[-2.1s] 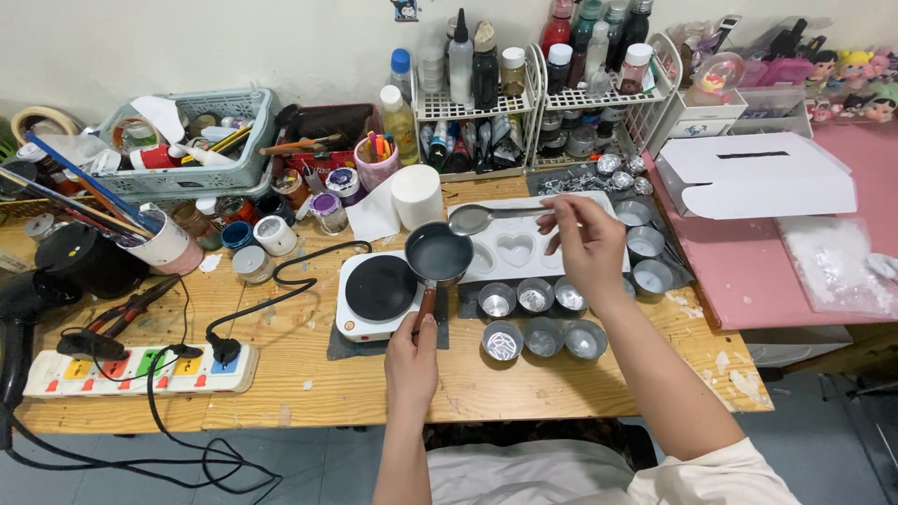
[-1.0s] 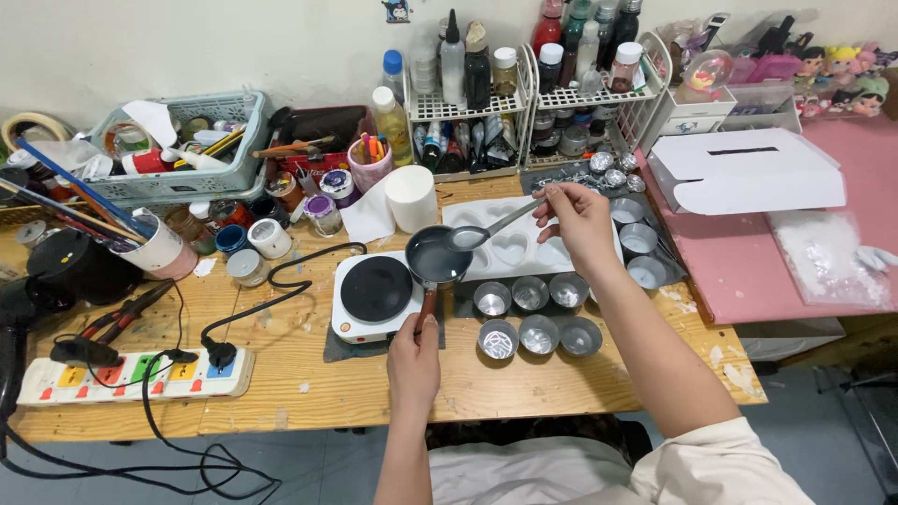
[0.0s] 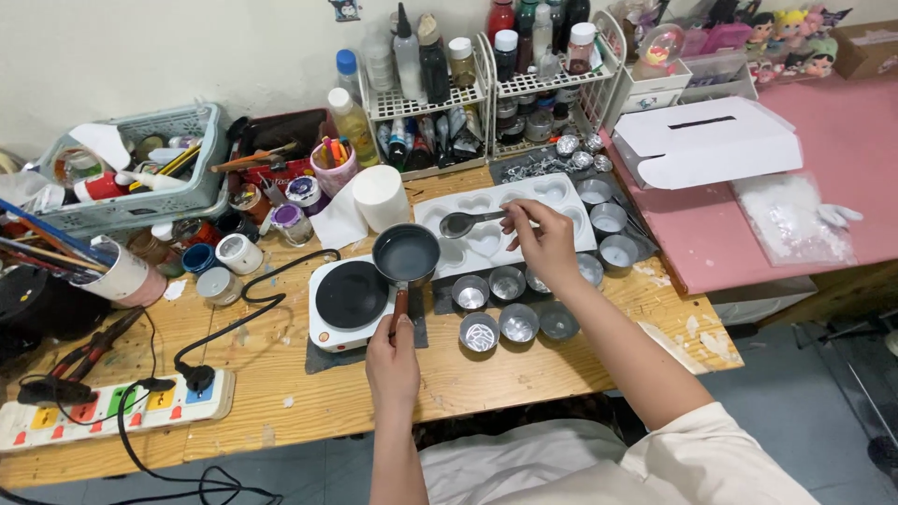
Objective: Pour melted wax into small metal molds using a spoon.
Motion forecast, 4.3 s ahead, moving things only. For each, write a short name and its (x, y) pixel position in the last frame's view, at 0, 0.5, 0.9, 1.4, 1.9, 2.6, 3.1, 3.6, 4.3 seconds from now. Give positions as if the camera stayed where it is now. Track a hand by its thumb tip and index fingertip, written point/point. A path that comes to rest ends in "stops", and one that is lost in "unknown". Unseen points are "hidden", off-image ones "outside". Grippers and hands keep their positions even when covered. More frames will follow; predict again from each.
small dark saucepan with wooden handle: (406, 258) (416, 257) (418, 259) (431, 257) (427, 253) (434, 251) (453, 253) (452, 251) (435, 250)
metal spoon: (484, 217) (455, 228) (458, 235) (480, 225) (519, 215) (522, 205) (489, 230) (493, 230) (523, 217)
left hand: (405, 317)/(412, 323) (413, 319)/(419, 327) (415, 319)/(420, 329) (426, 313)/(432, 325) (424, 306)/(429, 319) (431, 306)/(435, 315) (446, 309)/(448, 317) (446, 305)/(448, 312) (431, 302)/(435, 311)
right hand: (513, 211)/(504, 207) (480, 222)/(470, 216) (484, 207)/(474, 216) (522, 189)/(510, 199) (561, 182)/(549, 191) (558, 190)/(549, 189) (507, 216)/(500, 215) (533, 196)/(521, 205) (557, 189)/(546, 195)

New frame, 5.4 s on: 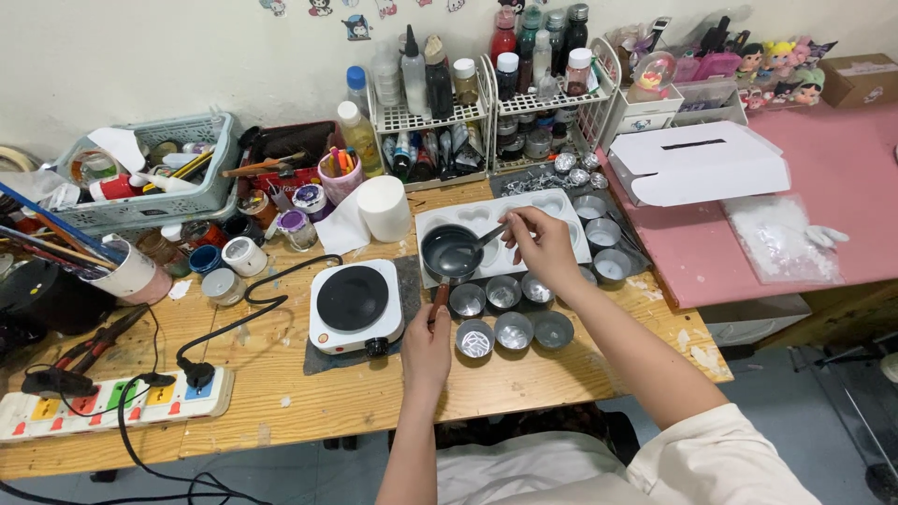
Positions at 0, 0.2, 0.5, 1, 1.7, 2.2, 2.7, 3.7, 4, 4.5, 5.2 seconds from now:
small dark saucepan with wooden handle: (452, 257) (450, 256) (448, 255) (438, 256) (438, 255) (448, 255) (471, 251) (458, 236) (456, 238) (471, 241) (493, 247)
metal spoon: (490, 236) (488, 244) (493, 235) (519, 221) (517, 227) (506, 219) (507, 239) (566, 224) (565, 222) (562, 206) (531, 235)
left hand: (444, 308)/(447, 313) (445, 307)/(446, 313) (442, 307)/(444, 312) (434, 306)/(437, 315) (434, 306)/(437, 317) (442, 306)/(443, 313) (463, 302)/(464, 312) (450, 292)/(451, 293) (447, 292)/(449, 290) (461, 295)/(462, 300) (481, 301)/(481, 311)
right hand: (510, 219)/(500, 221) (518, 218)/(507, 225) (530, 205)/(519, 214) (562, 189)/(551, 198) (535, 227)/(525, 223) (542, 210)/(531, 208) (536, 212)/(525, 219) (614, 196)/(602, 202) (590, 212)/(582, 213) (607, 195)/(596, 193) (557, 219)/(548, 220)

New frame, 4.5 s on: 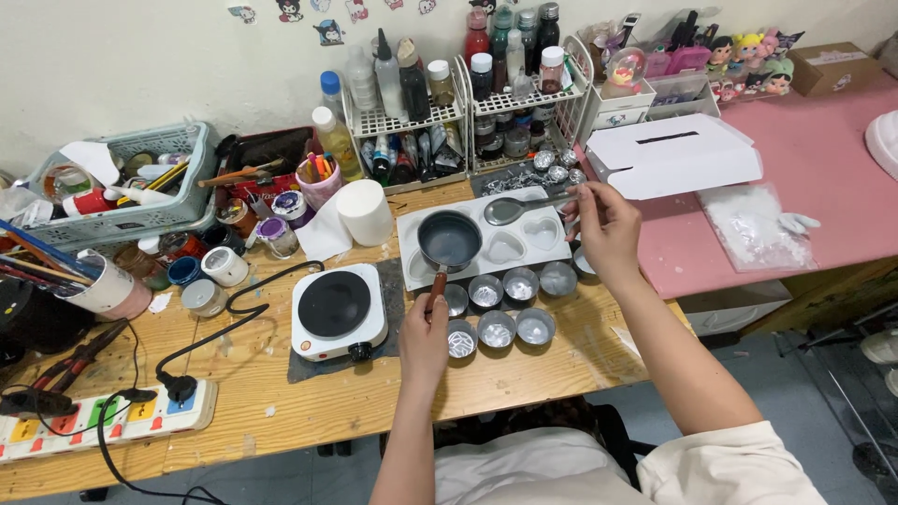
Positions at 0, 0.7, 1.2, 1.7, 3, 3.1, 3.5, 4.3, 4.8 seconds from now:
small dark saucepan with wooden handle: (449, 243) (470, 248) (470, 246) (451, 243) (460, 248) (462, 248) (466, 248) (451, 247) (445, 248)
metal spoon: (536, 205) (507, 235) (510, 236) (537, 221) (511, 228) (501, 233) (507, 243) (531, 221) (538, 228)
left hand: (441, 298)/(443, 302) (460, 303)/(461, 313) (459, 301)/(460, 311) (445, 300)/(446, 311) (451, 303)/(454, 311) (454, 304)/(456, 312) (458, 303)/(460, 315) (443, 302)/(445, 310) (439, 302)/(442, 315)
right hand: (580, 192)/(569, 191) (532, 218)/(524, 219) (554, 205)/(539, 214) (587, 190)/(575, 196) (542, 224)/(532, 221) (532, 228)/(522, 226) (543, 216)/(531, 221) (586, 191)/(572, 197) (555, 231)/(549, 224)

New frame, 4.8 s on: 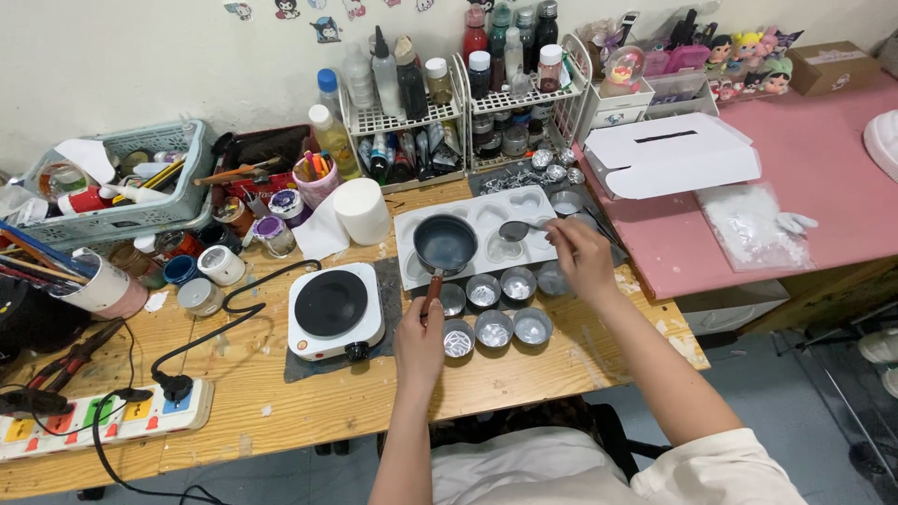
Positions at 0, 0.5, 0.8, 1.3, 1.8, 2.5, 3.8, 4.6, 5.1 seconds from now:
small dark saucepan with wooden handle: (443, 247) (450, 249) (451, 249) (455, 250) (452, 250) (439, 250) (486, 244) (492, 233) (479, 232)
metal spoon: (537, 227) (530, 210) (497, 231) (493, 246) (518, 221) (535, 232) (524, 243) (570, 212) (578, 215)
left hand: (437, 300)/(440, 314) (441, 303)/(443, 312) (443, 303)/(445, 315) (446, 304)/(449, 311) (443, 303)/(446, 311) (431, 305)/(434, 313) (472, 300)/(472, 311) (479, 283)/(479, 292) (468, 282)/(467, 293)
right hand: (554, 230)/(548, 223) (579, 205)/(570, 204) (527, 224)/(518, 219) (528, 221)/(517, 225) (573, 190)/(559, 196) (552, 241)/(547, 233) (562, 215)/(550, 222) (626, 184)/(612, 190) (607, 207)/(603, 200)

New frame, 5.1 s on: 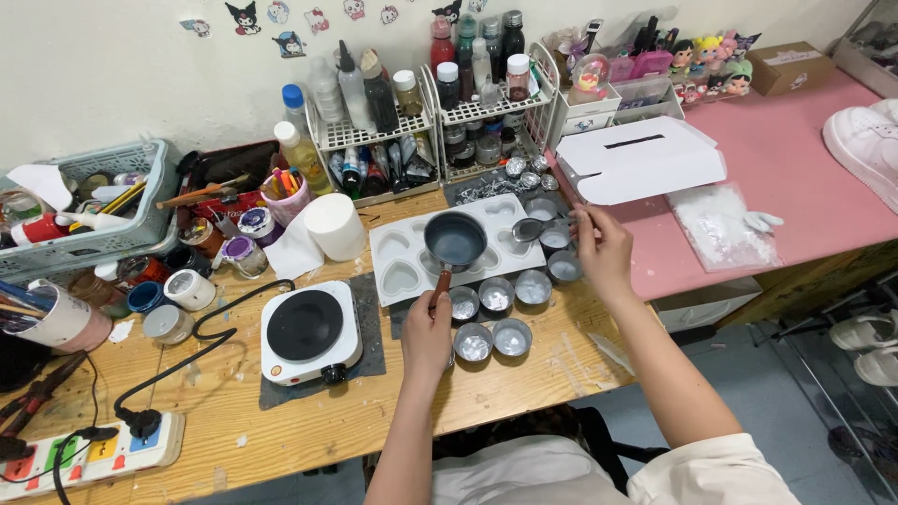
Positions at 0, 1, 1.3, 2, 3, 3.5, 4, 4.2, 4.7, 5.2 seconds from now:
small dark saucepan with wooden handle: (455, 243) (477, 244) (478, 243) (454, 238) (455, 240) (459, 217) (449, 212) (448, 211) (439, 212) (432, 215)
metal spoon: (553, 222) (513, 244) (515, 238) (550, 228) (534, 207) (498, 211) (486, 206) (486, 201) (502, 190) (529, 188)
left hand: (446, 294)/(446, 305) (465, 298)/(466, 303) (466, 296)/(467, 300) (447, 290)/(448, 300) (444, 289)/(447, 302) (442, 265)/(443, 271) (432, 259)/(436, 267) (431, 260)/(434, 269) (424, 264)/(429, 272) (418, 265)/(424, 276)
right hand: (581, 213)/(576, 206) (543, 222)/(531, 228) (560, 209)/(548, 216) (599, 202)/(583, 208) (570, 205)/(562, 201) (519, 197)/(511, 197) (529, 180)/(516, 186) (530, 175)/(517, 180) (554, 170)/(541, 175) (562, 177)/(553, 177)

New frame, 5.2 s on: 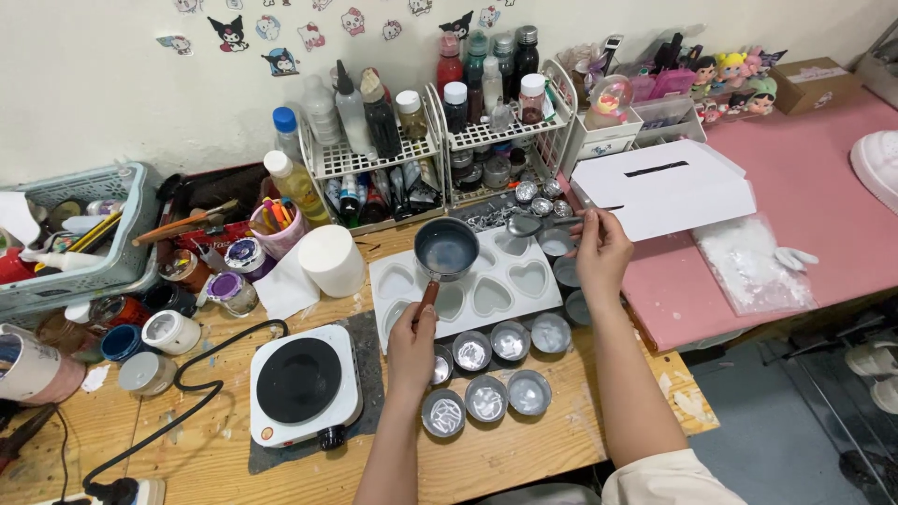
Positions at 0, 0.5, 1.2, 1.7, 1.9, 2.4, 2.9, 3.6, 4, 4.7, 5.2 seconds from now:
small dark saucepan with wooden handle: (445, 251) (450, 252) (463, 256) (460, 257) (455, 255) (439, 252) (435, 253) (435, 254) (436, 254) (417, 256) (421, 255)
metal spoon: (551, 222) (531, 220) (500, 259) (524, 239) (544, 232) (555, 228) (516, 232) (473, 246) (475, 247) (516, 237) (509, 225)
left hand: (430, 308)/(436, 318) (435, 309)/(440, 320) (444, 316)/(448, 322) (443, 314)/(448, 325) (439, 314)/(444, 324) (423, 311)/(431, 323) (419, 313)/(425, 324) (421, 312)/(424, 317) (422, 311)/(424, 316) (411, 307)/(414, 320) (414, 308)/(415, 319)
right hand: (589, 212)/(578, 211) (580, 227)/(569, 222) (544, 238)/(531, 241) (580, 221)/(565, 223) (597, 218)/(582, 219) (579, 222)/(572, 219) (558, 236)/(548, 230) (497, 242)/(489, 239) (519, 220)/(507, 226) (552, 219)/(541, 221) (546, 224)/(537, 220)

